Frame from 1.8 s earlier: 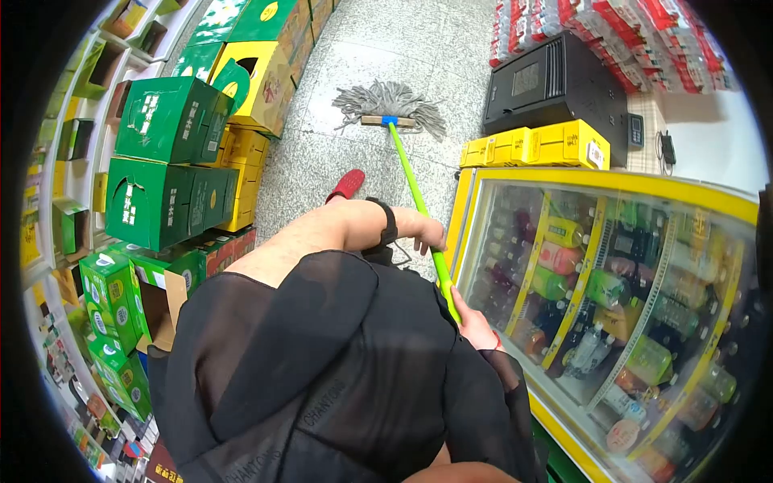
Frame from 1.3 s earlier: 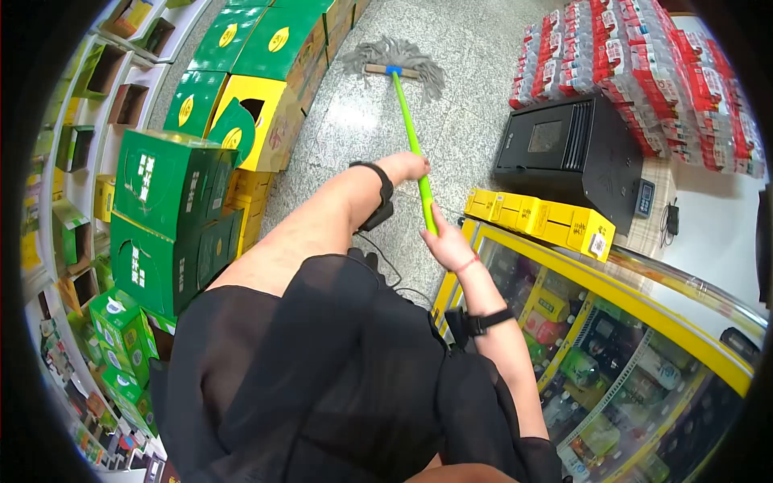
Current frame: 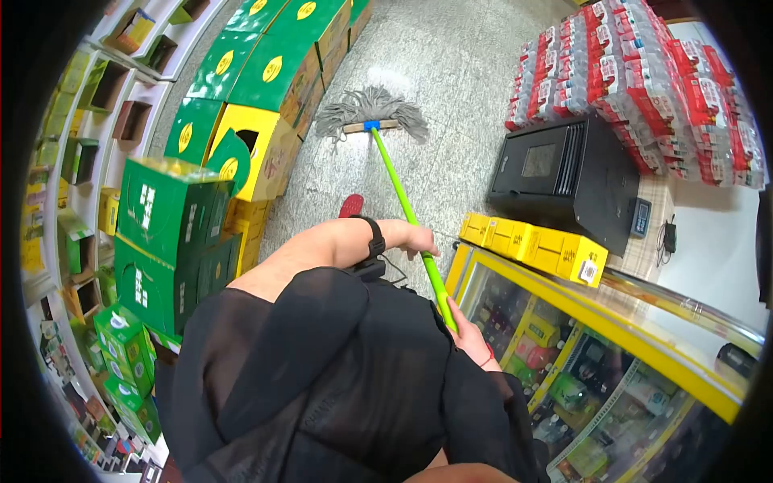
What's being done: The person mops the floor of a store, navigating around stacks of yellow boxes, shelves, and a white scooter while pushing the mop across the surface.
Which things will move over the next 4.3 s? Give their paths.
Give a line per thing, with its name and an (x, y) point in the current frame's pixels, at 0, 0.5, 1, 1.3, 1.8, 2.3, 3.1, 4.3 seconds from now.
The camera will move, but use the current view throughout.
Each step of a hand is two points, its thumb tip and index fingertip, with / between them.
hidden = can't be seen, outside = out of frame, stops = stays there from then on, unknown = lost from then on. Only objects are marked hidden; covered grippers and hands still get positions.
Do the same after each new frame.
string mop with green handle: (394, 178) (407, 55) (364, 77) (372, 84) (449, 34) (464, 45) (472, 83) (465, 69)
left hand: (436, 256)/(424, 256) (426, 98)/(409, 91) (317, 144)/(319, 145) (294, 179)/(294, 158) (424, 55)/(415, 53) (426, 77)/(417, 68) (406, 92)/(404, 85) (397, 91)/(390, 84)
right hand: (444, 328)/(451, 299) (411, 117)/(425, 106) (343, 137)/(340, 139) (322, 137)/(322, 127) (399, 51)/(397, 55) (414, 65)/(410, 68) (413, 88)/(405, 98) (402, 83)/(399, 100)

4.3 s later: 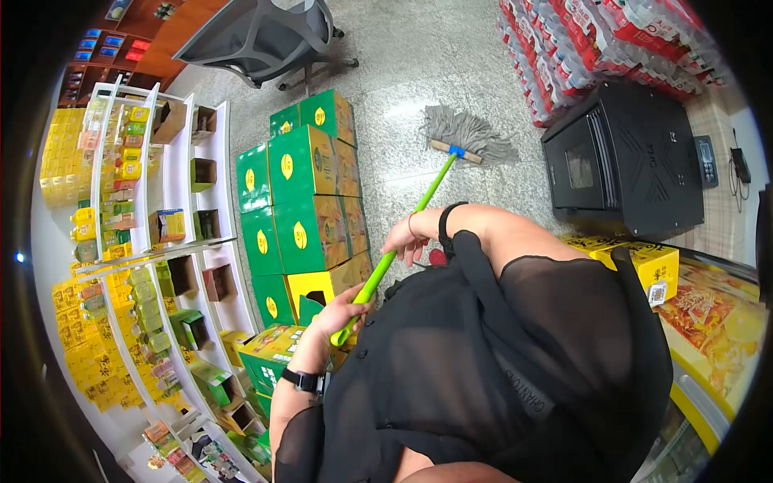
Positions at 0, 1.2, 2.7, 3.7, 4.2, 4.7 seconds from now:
string mop with green handle: (429, 194) (455, 42) outside outside outside outside
left hand: (370, 307)/(368, 283) (431, 84)/(430, 85) outside outside outside outside
right hand: (384, 252)/(396, 255) (431, 86)/(437, 94) outside/(438, 5) outside/(401, 9) outside outside

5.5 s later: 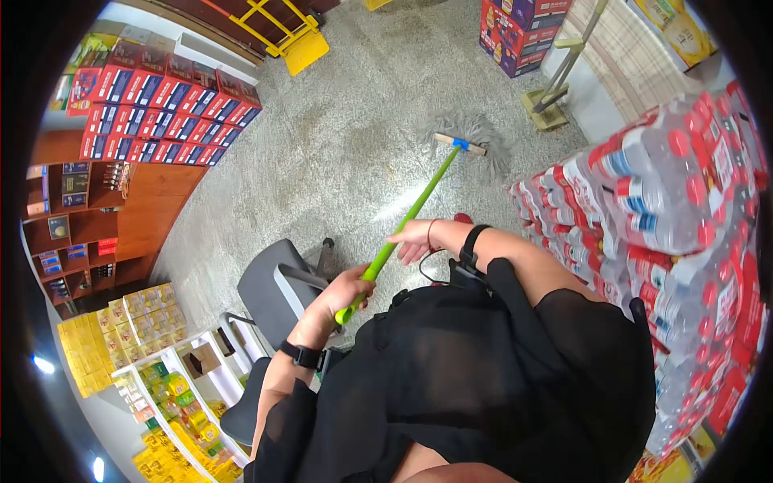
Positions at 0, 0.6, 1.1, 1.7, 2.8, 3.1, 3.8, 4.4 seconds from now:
string mop with green handle: (432, 184) (441, 85) (384, 109) (396, 25) outside outside outside (235, 48)
left hand: (375, 286)/(380, 267) (416, 142)/(420, 137) (326, 194)/(335, 185) (376, 66)/(382, 69) outside outside outside (257, 25)/(260, 31)
right hand: (387, 238)/(395, 247) (417, 125)/(421, 133) (350, 169)/(356, 179) (377, 65)/(381, 77) outside outside outside (259, 15)/(255, 21)

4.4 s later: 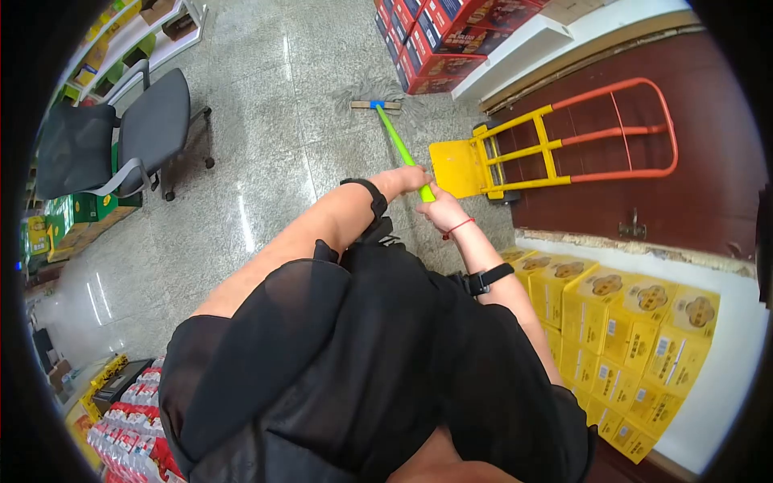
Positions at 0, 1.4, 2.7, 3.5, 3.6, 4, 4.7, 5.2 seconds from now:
string mop with green handle: (394, 134) (394, 2) outside outside outside outside outside outside
left hand: (431, 180)/(429, 174) (426, 30)/(420, 36) outside outside outside outside outside outside
right hand: (419, 207)/(422, 190) (425, 27)/(421, 21) outside outside outside outside outside outside

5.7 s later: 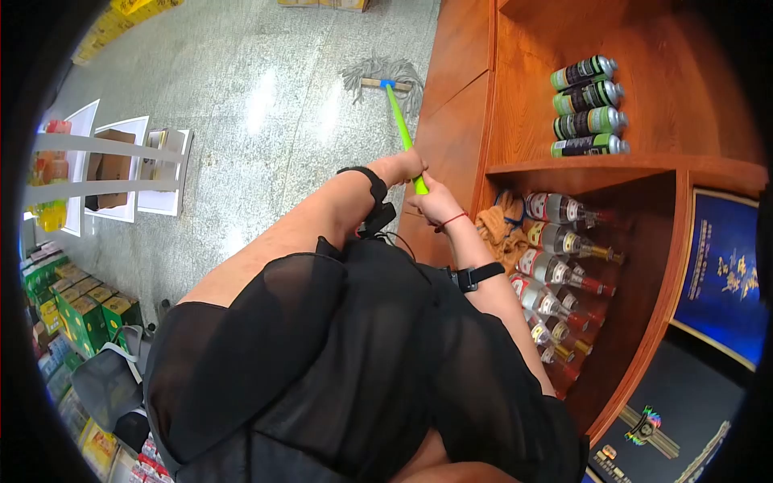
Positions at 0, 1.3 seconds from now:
string mop with green handle: (399, 116) outside
left hand: (429, 168)/(416, 166) (388, 14)/(382, 22)
right hand: (411, 201)/(415, 174) (379, 19)/(380, 8)

